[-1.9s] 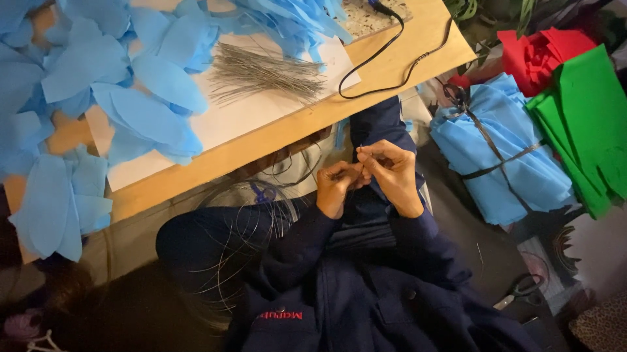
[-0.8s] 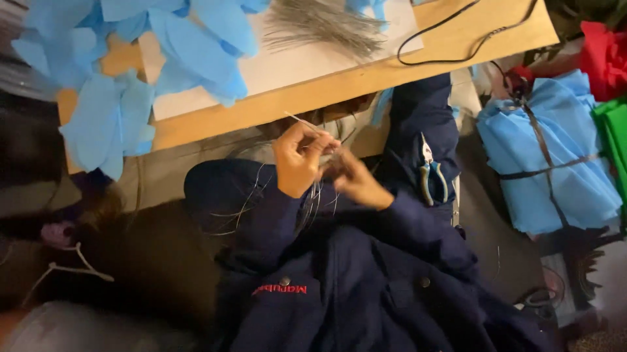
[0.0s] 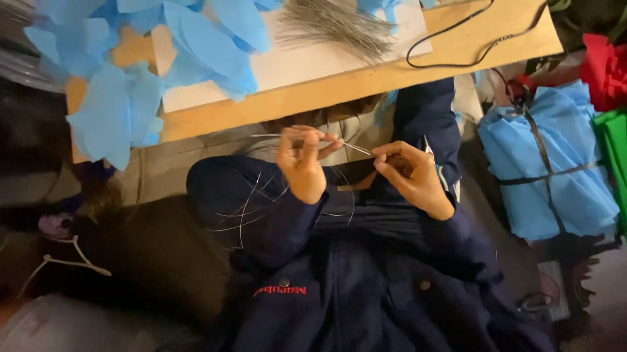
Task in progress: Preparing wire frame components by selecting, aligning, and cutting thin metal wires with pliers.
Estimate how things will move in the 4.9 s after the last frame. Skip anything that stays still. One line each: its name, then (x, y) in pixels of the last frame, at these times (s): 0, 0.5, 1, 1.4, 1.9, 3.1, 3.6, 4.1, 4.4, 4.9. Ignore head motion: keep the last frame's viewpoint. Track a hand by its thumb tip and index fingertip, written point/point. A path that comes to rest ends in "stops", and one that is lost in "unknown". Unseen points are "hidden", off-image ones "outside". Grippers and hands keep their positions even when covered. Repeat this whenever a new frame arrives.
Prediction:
needle-nose pliers with blue-grey handles: (438, 170) (438, 170) (438, 170) (438, 170) (433, 169) (368, 188) (366, 174) stops
coil of thin silver wire: (279, 191) (268, 196) (266, 195) (263, 197) (264, 199) (260, 195) (260, 193) stops
short straight silver wire piece: (299, 137) (323, 143) (336, 148) (330, 155) (321, 157) (305, 166) (310, 173) stops
left hand: (311, 129)/(315, 135) (331, 137)/(331, 145) (361, 152)/(360, 155) (355, 150)/(357, 158) (338, 151)/(340, 156) (327, 153)/(329, 156) (336, 159)/(337, 163) (336, 161)/(337, 165) (335, 162)/(334, 166) (341, 163)/(343, 167)
right hand: (377, 164)/(373, 153) (372, 157)/(372, 158) (376, 161)/(377, 162) (383, 166)/(390, 150) (416, 182)/(437, 183) (363, 218)/(357, 203) (358, 202)/(357, 194) (357, 200)/(359, 195) (354, 199)/(358, 194) (351, 190)/(355, 193)

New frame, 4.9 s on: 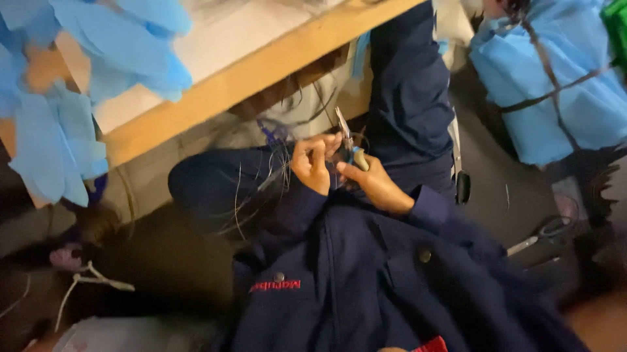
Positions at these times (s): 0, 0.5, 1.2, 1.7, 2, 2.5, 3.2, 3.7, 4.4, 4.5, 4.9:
needle-nose pliers with blue-grey handles: (354, 150) (356, 149) (371, 142) (371, 166) (370, 175) (436, 122) (419, 123) stops
short straight silver wire piece: (294, 160) (299, 158) (320, 168) (366, 129) (367, 129) (372, 140) (372, 142) (361, 112) (332, 31) (325, 12) (410, 76)
left hand: (320, 141)/(323, 144) (323, 140)/(328, 143) (350, 145)/(353, 155) (372, 127)/(371, 128) (374, 130)/(373, 132) (382, 143)/(380, 145) (394, 166)/(394, 167) (355, 138)/(371, 153) (345, 149)/(348, 157) (339, 137)/(343, 148) (358, 107)/(370, 131)
right hand: (339, 165)/(344, 168) (349, 161)/(360, 169) (357, 152)/(359, 159) (370, 196)/(366, 170) (371, 199)/(374, 192) (427, 143)/(436, 133) (371, 145)/(369, 135) outside outside (318, 7)/(315, 4) (403, 88)/(397, 81)

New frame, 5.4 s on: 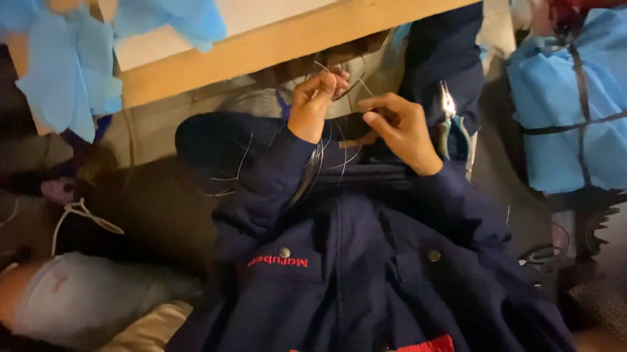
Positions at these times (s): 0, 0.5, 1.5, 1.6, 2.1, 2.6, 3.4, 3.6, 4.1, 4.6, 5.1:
coil of thin silver wire: (269, 149) (262, 147) (260, 147) (258, 146) (254, 149) (254, 146) (259, 145) (258, 144) (255, 146) (251, 153) (249, 152)
short straight silver wire piece: (377, 100) (365, 114) (349, 135) (343, 138) (359, 126) hidden hidden hidden hidden (322, 141) (323, 98)
left hand: (336, 76)/(338, 89) (290, 132)/(290, 135) (303, 183)/(288, 181) (302, 184)/(287, 182) (294, 176)/(281, 182) (297, 176)/(289, 181) (282, 174)/(274, 175) (236, 149)/(229, 151) (232, 139)/(225, 141) (262, 114)/(254, 116) (243, 134)/(244, 134)
right hand: (365, 113)/(361, 106) (352, 129)/(357, 127) (335, 148)/(346, 149) (331, 152)/(341, 152) (341, 140)/(350, 145) (306, 164)/(314, 163) (308, 163)/(315, 161) (309, 166)/(316, 163) (318, 173)/(319, 159) (290, 168)/(267, 164) (278, 123)/(279, 123)

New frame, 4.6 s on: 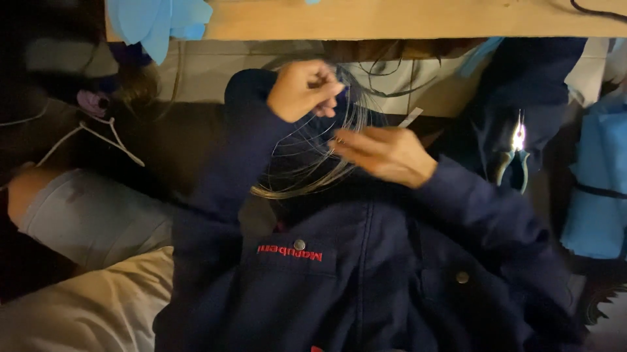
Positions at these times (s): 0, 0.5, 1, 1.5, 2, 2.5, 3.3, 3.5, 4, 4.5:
coil of thin silver wire: (309, 127) (305, 126) (305, 131) (349, 170) (373, 164) (383, 143) (342, 128) (336, 127) (340, 125) (366, 128)
short straight silver wire piece: (397, 132) (417, 88) (425, 91) (492, 116) (547, 162) outside (557, 225) (553, 214) (565, 190) (587, 219)
left hand: (339, 89)/(330, 90) (310, 105)/(310, 106) (309, 143)/(310, 136) (454, 158)/(464, 154) outside (618, 124)/(603, 107) (509, 107)/(536, 98) (482, 114)/(499, 112) (509, 123)/(519, 114) (579, 143)/(585, 149)
right hand: (354, 151)/(334, 140) (362, 101)/(360, 102) (403, 57)/(404, 57) (473, 82)/(471, 85) outside outside (568, 156)/(585, 159) (559, 158)/(575, 157) (583, 145)/(575, 151) (603, 162)/(588, 163)

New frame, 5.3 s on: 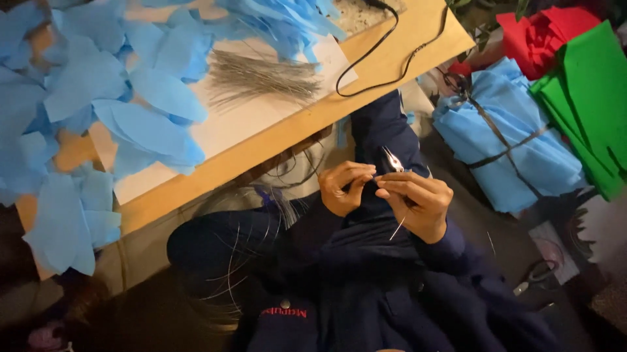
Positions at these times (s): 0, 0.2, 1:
short straight silver wire piece: (405, 218) (401, 217) (413, 197)
left hand: (369, 172)/(373, 174) (365, 167)/(371, 170) (357, 163)/(365, 168)
right hand: (378, 187)/(379, 190) (374, 186)/(378, 188) (371, 193)/(379, 163)

